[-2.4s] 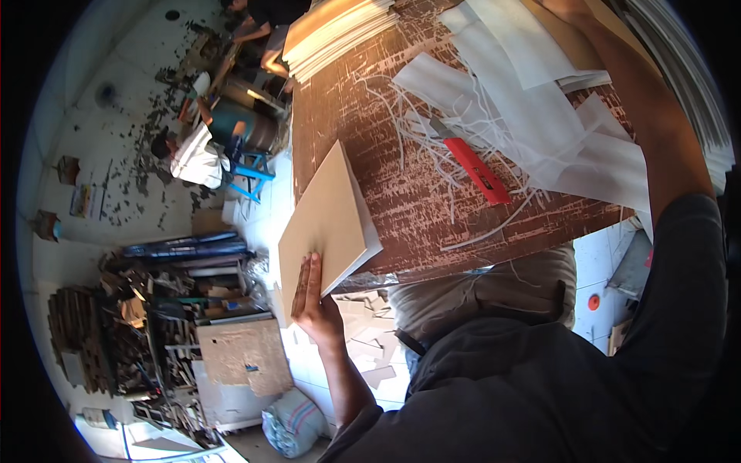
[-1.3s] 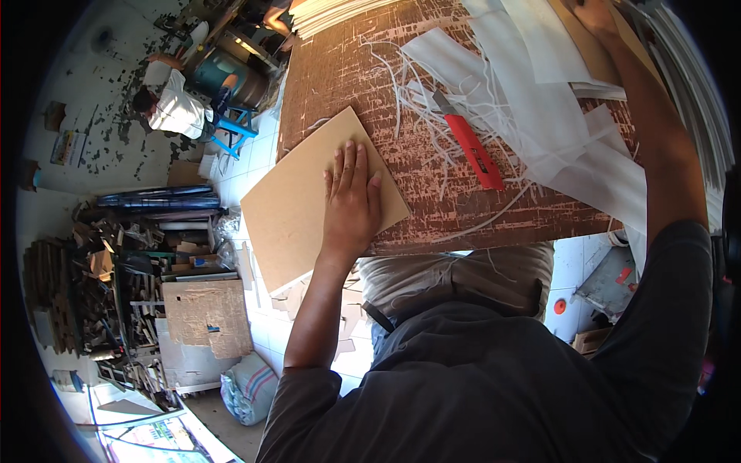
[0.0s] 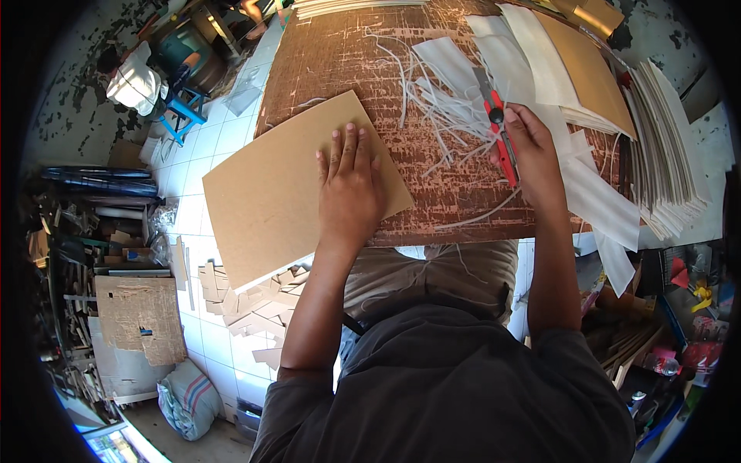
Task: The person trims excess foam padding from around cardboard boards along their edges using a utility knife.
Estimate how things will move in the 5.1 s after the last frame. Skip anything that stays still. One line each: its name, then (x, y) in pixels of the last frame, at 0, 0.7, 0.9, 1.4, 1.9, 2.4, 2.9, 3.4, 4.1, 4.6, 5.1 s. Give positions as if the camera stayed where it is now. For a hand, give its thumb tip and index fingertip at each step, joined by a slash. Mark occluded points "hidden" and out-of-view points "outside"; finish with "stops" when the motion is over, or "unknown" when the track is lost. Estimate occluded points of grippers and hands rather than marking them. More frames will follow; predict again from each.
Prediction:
red utility knife: (498, 125) (542, 74) (564, 79) (572, 95) (455, 61) (376, 58) (371, 64) (375, 80) (388, 94) (404, 128) (412, 160)
right hand: (506, 110)/(492, 111) (567, 96)/(559, 80) (576, 91)/(568, 71) (598, 89)/(598, 81) outside/(473, 18) (364, 23)/(365, 39) (362, 35)/(362, 51) (369, 48)/(376, 71) (379, 71)/(382, 92) (411, 104)/(404, 119) (428, 162)/(428, 156)

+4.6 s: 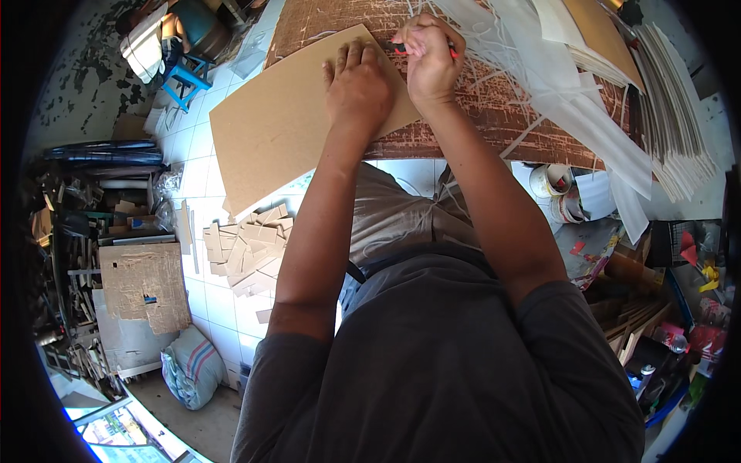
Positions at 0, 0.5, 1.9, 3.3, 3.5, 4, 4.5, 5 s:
red utility knife: (412, 50) (419, 75) (436, 72) (436, 108) (439, 117) (447, 139) (492, 113) (560, 133)
left hand: (381, 60)/(368, 42) (383, 62)/(364, 45) (384, 62)/(365, 45) (388, 61)/(366, 44) (388, 63)/(366, 46) (387, 61)/(365, 44) (379, 64)/(360, 46) (219, 112)/(189, 108)
right hand: (419, 24)/(411, 39) (436, 73)/(436, 66) (482, 82)/(487, 100) (468, 142)/(470, 155) (470, 158)/(475, 168) (470, 192)/(479, 198) (534, 179)/(528, 183) (628, 137)/(588, 128)

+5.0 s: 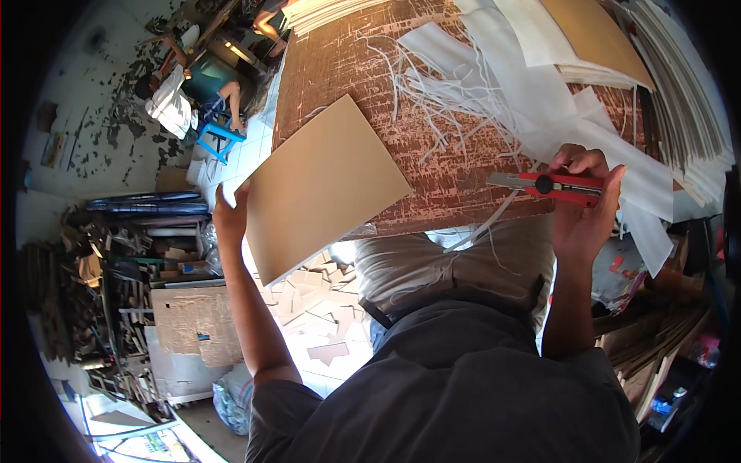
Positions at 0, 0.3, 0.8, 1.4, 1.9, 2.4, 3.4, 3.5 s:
brown foam-backed cardboard board: (321, 185) (314, 185) (290, 176) (285, 183) (308, 186) (279, 150) (335, 170) (336, 170)
red utility knife: (549, 185) (549, 190) (533, 119) (507, 90) (425, 131) (551, 96) (523, 109) (522, 109)
left hand: (245, 187)/(218, 183) (238, 208)/(253, 206) (222, 217)/(230, 205) (214, 215)/(223, 197) (222, 212)/(232, 195) (227, 222)/(235, 207) (313, 274)/(330, 255) (314, 275)/(332, 256)
right hand: (629, 171)/(580, 173) (628, 170)/(576, 165) (578, 149)/(553, 122) (520, 136)/(491, 109) (407, 190)/(400, 181) (527, 122)/(510, 120) (525, 131)/(494, 126) (524, 131)/(494, 126)

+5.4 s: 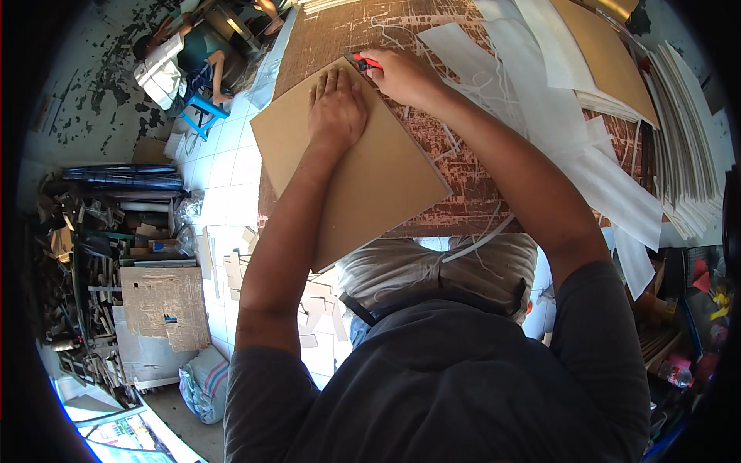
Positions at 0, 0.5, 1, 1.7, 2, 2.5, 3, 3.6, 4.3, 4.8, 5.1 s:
red utility knife: (368, 65) (380, 81) (401, 107) (422, 126) (424, 137) (457, 186) (466, 211) (469, 226) (502, 231) (494, 185) (511, 191)
left hand: (356, 86)/(339, 67) (356, 85)/(340, 67) (358, 84)/(341, 67) (383, 129)/(361, 98) (401, 168)/(377, 129) (402, 169)/(379, 131) (417, 179)/(397, 134) unknown
right hand: (370, 69)/(365, 56) (389, 91)/(378, 73) (411, 117)/(395, 95) (433, 142)/(419, 116) (438, 150)/(422, 122) (475, 211)/(463, 167) (488, 244)/(473, 198) (492, 277)/(482, 225) (508, 267)/(514, 220) (505, 216)/(497, 193) (514, 220)/(505, 199)

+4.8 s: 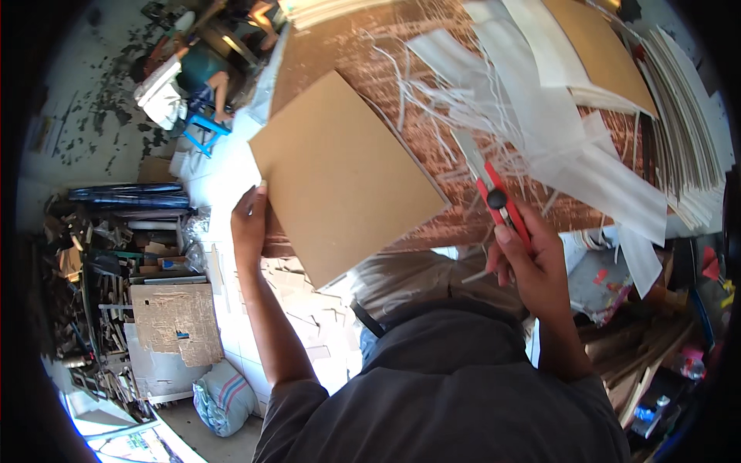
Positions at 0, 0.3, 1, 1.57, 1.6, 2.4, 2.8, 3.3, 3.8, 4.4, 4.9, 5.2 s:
brown foam-backed cardboard board: (343, 178) (350, 173) (310, 135) (333, 175) (336, 175) (319, 175) (296, 169) (311, 191) stops
red utility knife: (494, 194) (512, 199) (531, 143) (512, 166) (513, 166) (580, 62) (563, 75) (476, 132) (454, 140) (381, 112) (374, 109) (379, 121)
long thin white foam strip: (401, 141) (410, 146) (443, 146) (448, 178) (449, 181) (550, 105) hidden hidden hidden hidden hidden hidden
left hand: (265, 186)/(261, 184) (275, 157)/(277, 158) (188, 173)/(190, 147) (215, 186)/(216, 162) (217, 185)/(218, 161) (224, 209)/(226, 190) (241, 230)/(241, 213) (256, 283)/(259, 268) (327, 242)/(333, 239) (371, 140)/(356, 113) (372, 139)/(358, 111) unknown
right hand: (506, 225)/(498, 202) (515, 228)/(506, 207) (480, 175)/(478, 150) (464, 194)/(461, 187) (459, 195)/(459, 186) (548, 75)/(548, 78) (537, 99)/(536, 87) (489, 154)/(482, 123) (461, 160)/(457, 122) (391, 122)/(381, 99) (387, 120)/(375, 97) (388, 126)/(378, 105)

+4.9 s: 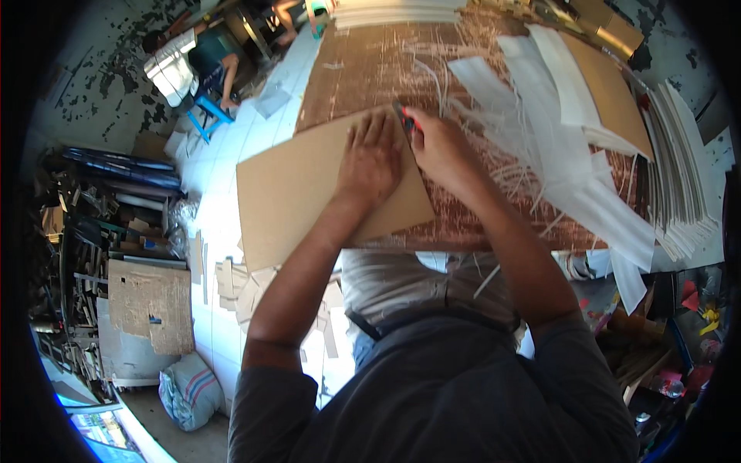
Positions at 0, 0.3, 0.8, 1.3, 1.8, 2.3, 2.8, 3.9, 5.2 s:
red utility knife: (405, 119) (406, 131) (407, 127) (410, 122) (408, 120) (409, 128) (424, 167) (427, 180) (444, 238)
right hand: (416, 131)/(407, 108) (415, 137)/(408, 116) (413, 135)/(407, 115) (418, 132)/(413, 110) (419, 131)/(411, 112) (419, 139)/(407, 113) (436, 181)/(428, 151) (442, 198)/(436, 166) (458, 286)/(456, 234)

